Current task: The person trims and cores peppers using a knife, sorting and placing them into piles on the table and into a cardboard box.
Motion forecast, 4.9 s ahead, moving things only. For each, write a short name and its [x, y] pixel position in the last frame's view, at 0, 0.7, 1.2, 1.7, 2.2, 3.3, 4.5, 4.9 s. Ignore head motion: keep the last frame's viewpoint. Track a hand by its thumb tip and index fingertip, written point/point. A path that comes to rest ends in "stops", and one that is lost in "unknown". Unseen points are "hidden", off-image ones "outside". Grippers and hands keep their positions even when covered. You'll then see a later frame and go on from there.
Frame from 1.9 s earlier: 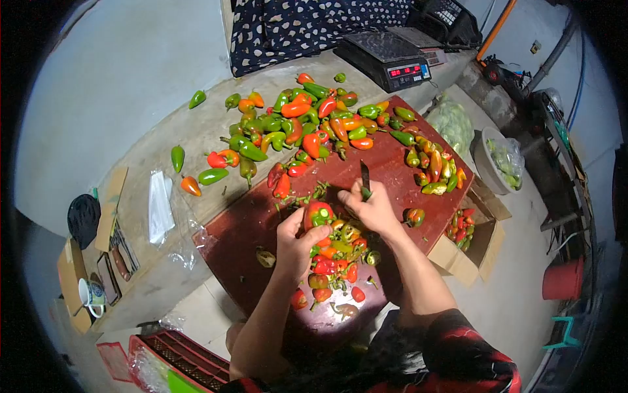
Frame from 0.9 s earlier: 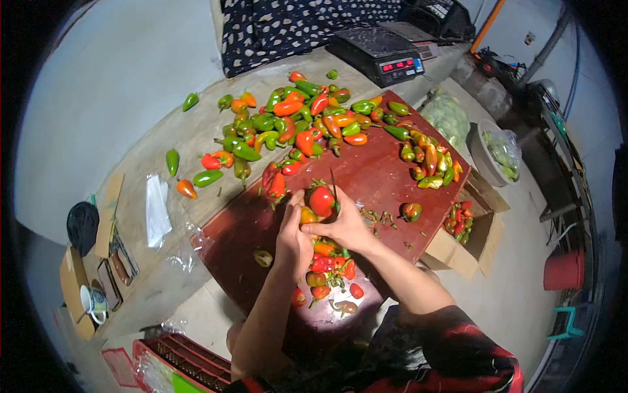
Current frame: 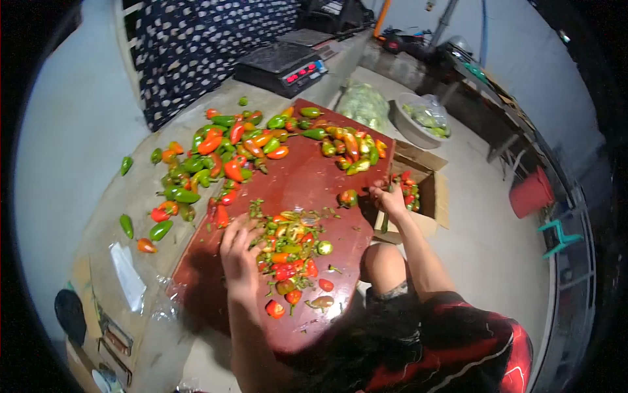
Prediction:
green-handled knife: [388, 204] [250, 134] [265, 219] [279, 224] [272, 238] [296, 181] [278, 208] [277, 210]
long orange pepper: [253, 148] [249, 145] [253, 226] [254, 233] [257, 235] [241, 219] [256, 251] [233, 246]
wide red-orange pepper with green shoulder: [234, 170] [234, 170] [234, 170] [234, 170] [234, 170] [234, 170] [257, 223] [247, 226]
left hand: [240, 227]/[245, 216] [247, 230]/[249, 223] [251, 227]/[255, 219] [244, 231]/[254, 239] [244, 229]/[259, 245] [230, 206]/[231, 205] [252, 226]/[250, 212] [252, 230]/[231, 221]
right hand: [372, 187]/[375, 186] [249, 155]/[257, 138] [255, 236]/[261, 210] [273, 227]/[276, 226] [273, 232]/[276, 229] [292, 185]/[299, 186] [266, 227]/[255, 221] [260, 231]/[257, 223]

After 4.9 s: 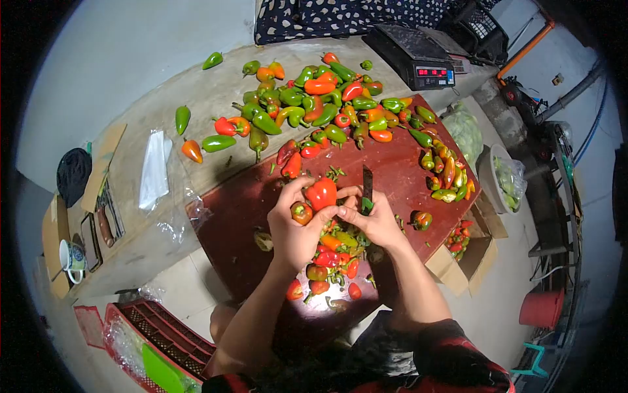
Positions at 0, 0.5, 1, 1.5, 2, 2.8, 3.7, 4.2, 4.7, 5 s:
green-handled knife: [367, 198] [368, 201] [366, 199] [370, 200] [343, 221] [335, 227] [359, 217] [384, 175] [365, 190] [359, 195]
long orange pepper: [301, 212] [310, 218] [308, 218] [295, 219] [299, 226] [311, 236] [317, 240] [312, 236] stops
wide red-orange pepper with green shoulder: [321, 194] [330, 197] [334, 197] [304, 188] [305, 192] [320, 200] [329, 211] [322, 205] stops
orange pepper slice with pale inside: hidden hidden hidden hidden hidden hidden hidden [329, 177] [343, 153] [343, 153]
left hand: [332, 207]/[313, 182] [333, 212]/[322, 185] [336, 214]/[318, 179] [289, 183]/[307, 176] [282, 186]/[308, 184] [300, 192]/[316, 185] [311, 200]/[324, 202] [302, 191]/[322, 192] [299, 189]/[322, 186] [303, 197]/[329, 184]
right hand: [337, 210]/[336, 198] [341, 207]/[336, 194] [348, 204]/[339, 195] [340, 204]/[342, 199] [339, 222]/[351, 219] [341, 218]/[344, 220] [351, 207]/[353, 209] [381, 182]/[387, 185] [359, 195]/[366, 194] [353, 199]/[359, 197]

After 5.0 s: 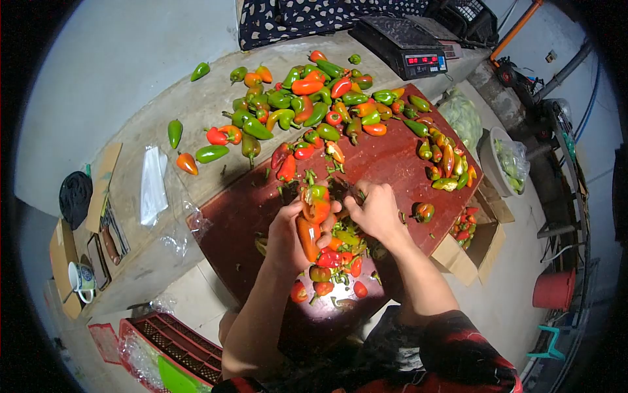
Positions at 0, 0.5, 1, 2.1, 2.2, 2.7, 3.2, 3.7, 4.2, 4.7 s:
green-handled knife: [355, 193] [350, 197] [348, 198] [354, 203] [354, 197] [355, 229] [356, 230] [381, 187] [370, 196] hidden
long orange pepper: [308, 237] [305, 239] [302, 233] [312, 218] [313, 217] [318, 228] [320, 231] [311, 230] [318, 221] hidden
wide red-orange pepper with green shoulder: [315, 203] [312, 202] [309, 196] [333, 213] [331, 209] [335, 223] [336, 227] [334, 226] [342, 205] hidden
left hand: [295, 201]/[321, 185] [294, 199]/[319, 190] [290, 198]/[314, 187] [339, 213]/[342, 211] [339, 213]/[340, 213] [345, 235]/[348, 234] [336, 237]/[339, 238] [333, 239]/[334, 240] [335, 220]/[328, 197] [320, 215]/[310, 193]
right hand: [349, 198]/[356, 195] [343, 202]/[351, 197] [342, 203]/[349, 199] [350, 207]/[355, 201] [358, 199]/[361, 197] [358, 216]/[363, 212] [360, 216]/[365, 213] [368, 191]/[377, 191] [348, 219]/[348, 198] [446, 139]/[454, 124]

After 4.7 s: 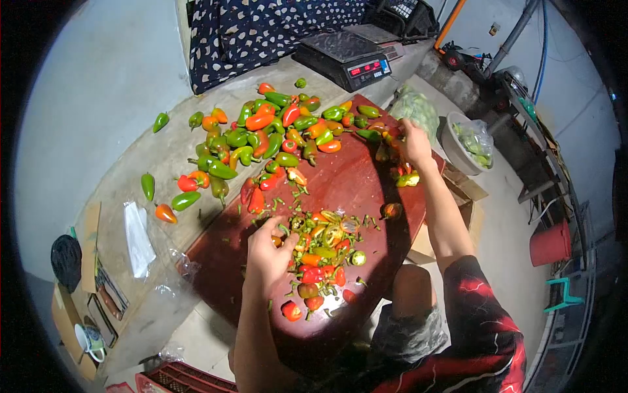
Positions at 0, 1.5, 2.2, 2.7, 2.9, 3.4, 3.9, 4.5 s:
green-handled knife: hidden [463, 233] [371, 125] [393, 110] [372, 164] [322, 205] [325, 233] [323, 241]
tapered green pepper: [369, 135] [369, 135] [368, 124] [367, 116] [338, 160] [257, 211] [299, 235] [303, 240]
left hand: [293, 237]/[280, 219] [322, 245]/[317, 249] [306, 245]/[299, 221] [303, 243]/[298, 239] [318, 238]/[310, 232] [265, 219]/[264, 207] [322, 235]/[303, 225] [326, 245]/[311, 231]
right hand: [398, 139]/[402, 123] [460, 243]/[457, 215] [374, 133]/[372, 125] [371, 122]/[373, 111] [347, 169]/[350, 153] [297, 221]/[310, 220] [320, 234]/[325, 227] [314, 238]/[325, 231]

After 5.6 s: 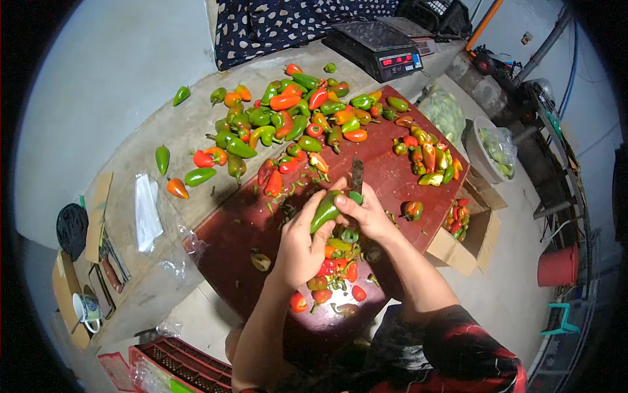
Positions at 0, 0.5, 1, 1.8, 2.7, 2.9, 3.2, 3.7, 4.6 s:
green-handled knife: [355, 195] [386, 185] [490, 225] hidden [334, 215] [345, 205] [330, 213] [317, 238] [319, 246]
tapered green pepper: [326, 210] [366, 191] [477, 216] hidden hidden hidden hidden hidden hidden
olive-brown pepper: [404, 121] [404, 121] [404, 121] [408, 114] [288, 205] [300, 206] [297, 222] [305, 226] [310, 232]
left hand: [332, 221]/[322, 191] [312, 218]/[312, 215] [307, 211]/[312, 217] [301, 216]/[303, 214] [282, 198]/[286, 183] [309, 207]/[299, 186] [277, 205]/[293, 207] [286, 213]/[300, 224] [294, 217]/[298, 232]
right hand: [335, 199]/[334, 198] [378, 173]/[363, 176] [488, 204]/[482, 211] [413, 118]/[412, 109] [310, 224]/[315, 215] [331, 212]/[341, 204] [331, 217]/[340, 212] [324, 225]/[332, 226] [326, 230]/[335, 231]

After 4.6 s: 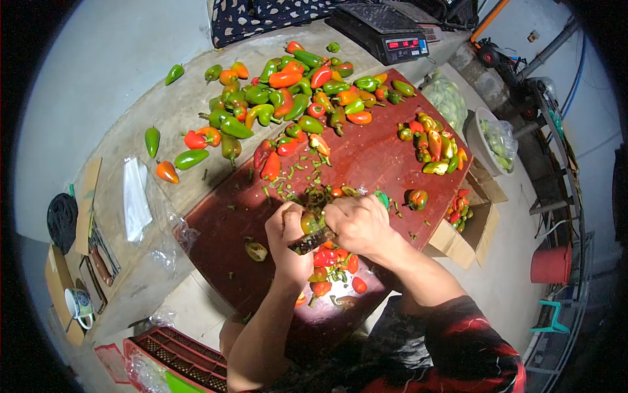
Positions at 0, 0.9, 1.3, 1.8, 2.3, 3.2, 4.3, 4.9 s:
green-handled knife: [322, 238] [374, 163] [365, 161] [393, 89] [414, 117] [344, 212] [341, 201] [339, 210]
olive-brown pepper: [312, 222] [316, 232] [297, 234] [316, 238] [305, 236] [332, 251] [323, 245] [350, 223]
small red-green pepper: [382, 92] [382, 92] [382, 92] [383, 92] [382, 129] [329, 202] [315, 194] [325, 200]
left hand: [294, 205]/[299, 222] [297, 203]/[305, 221] [287, 199]/[293, 204] [300, 197]/[313, 221] [335, 213]/[325, 199] [337, 220]/[341, 210] [308, 201]/[322, 192] [308, 194]/[329, 182]
right hand: [330, 220]/[339, 221] [372, 169]/[376, 168] [360, 171]/[367, 166] [394, 95]/[396, 87] [392, 115]/[393, 120] [348, 205]/[356, 202] [320, 208]/[323, 183] [329, 233]/[323, 179]

